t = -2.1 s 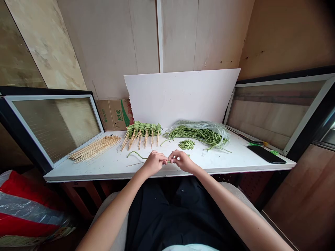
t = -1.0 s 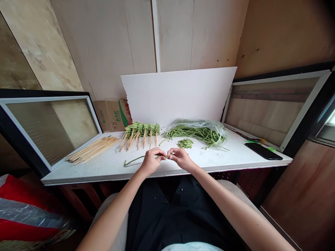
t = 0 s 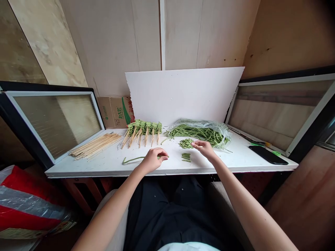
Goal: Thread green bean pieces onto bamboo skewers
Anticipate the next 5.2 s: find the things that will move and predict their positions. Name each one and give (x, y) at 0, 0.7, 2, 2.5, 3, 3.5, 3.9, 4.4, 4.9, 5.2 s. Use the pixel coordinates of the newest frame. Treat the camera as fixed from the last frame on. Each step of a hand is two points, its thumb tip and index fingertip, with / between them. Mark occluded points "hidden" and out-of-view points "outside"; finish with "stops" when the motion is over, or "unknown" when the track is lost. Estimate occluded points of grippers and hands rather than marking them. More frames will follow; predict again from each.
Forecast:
long green bean: (141, 158) (139, 160) (146, 159) (144, 158) (145, 160) (144, 161) (157, 156) (161, 158) (162, 161) (161, 155)
left hand: (167, 157)/(167, 157) (165, 155)/(169, 150) (166, 161)/(171, 163) (164, 162)/(168, 164) (167, 161)/(169, 162) (165, 158)/(170, 153) (166, 155)/(167, 153) (165, 158)/(169, 160) (166, 162)/(169, 164) (168, 156)/(169, 156)
right hand: (191, 144)/(192, 145) (180, 148)/(180, 149) (170, 160)/(170, 162) (179, 152)/(180, 154) (185, 150)/(187, 153) (171, 156)/(171, 156) (171, 153)/(172, 153) (169, 156)/(169, 157) (170, 160)/(170, 162) (169, 153)/(169, 155)

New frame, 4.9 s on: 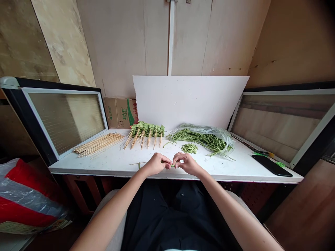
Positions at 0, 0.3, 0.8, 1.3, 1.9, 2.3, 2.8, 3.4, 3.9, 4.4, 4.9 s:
long green bean: (165, 164) (164, 158) (166, 159) (162, 156) (161, 157) (168, 155) (166, 155) (165, 159) (160, 153) (163, 153) (169, 155)
left hand: (168, 166)/(172, 168) (172, 159)/(172, 159) (174, 159)/(172, 160) (170, 152)/(168, 153) (166, 149)/(168, 148) (172, 155)/(171, 150) (171, 156)/(172, 155) (172, 160)/(172, 162) (168, 151)/(168, 150) (167, 153)/(170, 152) (173, 157)/(173, 150)
right hand: (173, 164)/(172, 165) (173, 157)/(173, 158) (172, 156)/(172, 158) (176, 152)/(175, 153) (185, 158)/(187, 158) (174, 157)/(173, 152) (173, 156)/(172, 155) (173, 157)/(174, 160) (186, 153)/(188, 155) (188, 150)/(189, 153) (173, 156)/(172, 155)

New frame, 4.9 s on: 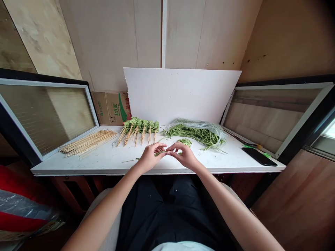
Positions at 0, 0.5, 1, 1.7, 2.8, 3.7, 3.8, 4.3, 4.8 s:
long green bean: (163, 151) (163, 150) (165, 153) (162, 151) (159, 151) (164, 151) (164, 151) (165, 152) (162, 161)
left hand: (168, 153)/(167, 146) (168, 151)/(167, 150) (165, 154)/(169, 155) (167, 151)/(169, 152) (163, 153)/(168, 150) (166, 153)/(166, 152) (166, 153)/(166, 153) (168, 153)/(168, 152) (168, 155)/(169, 157)
right hand: (167, 152)/(167, 151) (168, 150)/(168, 148) (167, 152)/(168, 153) (177, 146)/(178, 147) (184, 145)/(184, 150) (169, 151)/(170, 151) (168, 153)/(168, 151) (171, 150)/(170, 152) (169, 154)/(170, 155)

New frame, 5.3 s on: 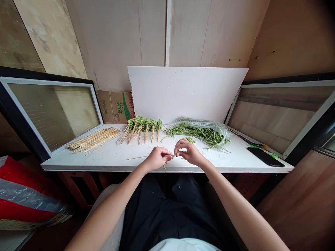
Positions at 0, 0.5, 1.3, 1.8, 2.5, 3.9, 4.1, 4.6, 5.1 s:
long green bean: (166, 161) (168, 160) (165, 154) (169, 149) (168, 153) (170, 153) (164, 158) (168, 155) (169, 153)
left hand: (173, 157)/(173, 160) (174, 158)/(176, 160) (173, 157)/(172, 149) (171, 151)/(170, 149) (170, 153)/(170, 155) (175, 151)/(173, 155) (173, 152)/(168, 156) (170, 148)/(166, 150) (169, 146)/(165, 148)
right hand: (173, 152)/(174, 155) (189, 145)/(191, 147) (175, 154)/(173, 152) (175, 150)/(175, 149) (173, 150)/(171, 153) (171, 149)/(173, 152) (189, 137)/(190, 139) (183, 151)/(186, 152) (174, 156)/(173, 152)

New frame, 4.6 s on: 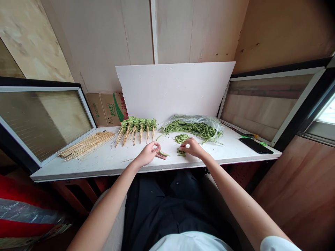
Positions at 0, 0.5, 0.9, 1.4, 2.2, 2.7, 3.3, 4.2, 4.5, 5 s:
long green bean: (163, 153) (164, 151) (164, 149) (165, 148) (165, 153) (163, 157) (159, 155) (168, 148) (183, 148) (183, 149)
left hand: (164, 147)/(160, 148) (163, 144)/(159, 146) (165, 148)/(164, 147) (166, 148)/(166, 150) (165, 156)/(167, 159) (166, 155)/(168, 158) (164, 147)/(162, 149) stops
right hand: (178, 148)/(181, 148) (168, 154)/(168, 150) (166, 150)/(167, 150) (165, 150)/(166, 149) (165, 154)/(166, 155) (167, 154)/(168, 154) (182, 146)/(181, 145) (170, 147)/(169, 147) (183, 148)/(182, 148) (184, 146)/(183, 148)

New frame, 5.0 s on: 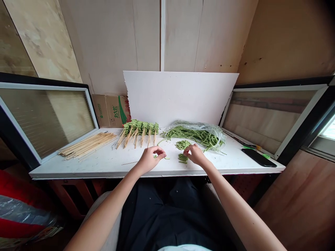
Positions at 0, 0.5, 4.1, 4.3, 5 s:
bamboo skewer with green bean pieces: (155, 157) (155, 157) (155, 157) (156, 158) (152, 151)
left hand: (167, 154)/(165, 155) (164, 151)/(162, 152) (172, 174)/(172, 171) (152, 162)/(153, 158) (136, 155)/(140, 155)
right hand: (185, 153)/(184, 154) (178, 136)/(177, 138) (177, 156)/(175, 153) (180, 155)/(176, 151) (181, 150)/(182, 148)

